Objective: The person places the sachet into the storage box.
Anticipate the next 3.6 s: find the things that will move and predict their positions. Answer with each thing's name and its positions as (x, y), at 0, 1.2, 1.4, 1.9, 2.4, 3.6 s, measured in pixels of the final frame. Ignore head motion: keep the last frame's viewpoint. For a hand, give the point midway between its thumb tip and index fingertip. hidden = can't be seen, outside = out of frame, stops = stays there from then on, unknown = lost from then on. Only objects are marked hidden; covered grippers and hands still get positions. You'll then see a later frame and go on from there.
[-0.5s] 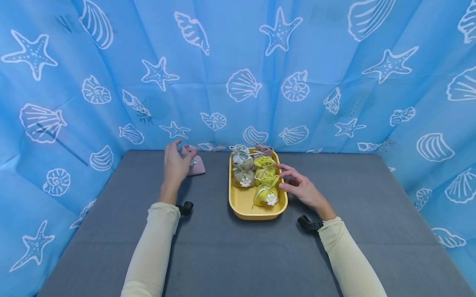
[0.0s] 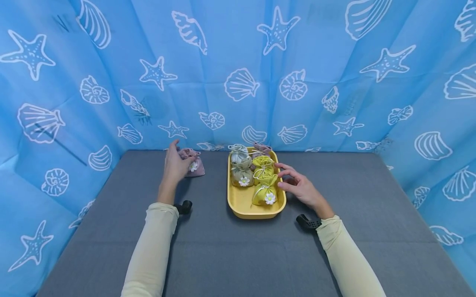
pink sachet with white daisy: (195, 165) (205, 154) (215, 157) (240, 172) (246, 184) (244, 192)
left hand: (190, 148) (206, 146) (217, 148) (245, 164) (255, 176) (254, 183)

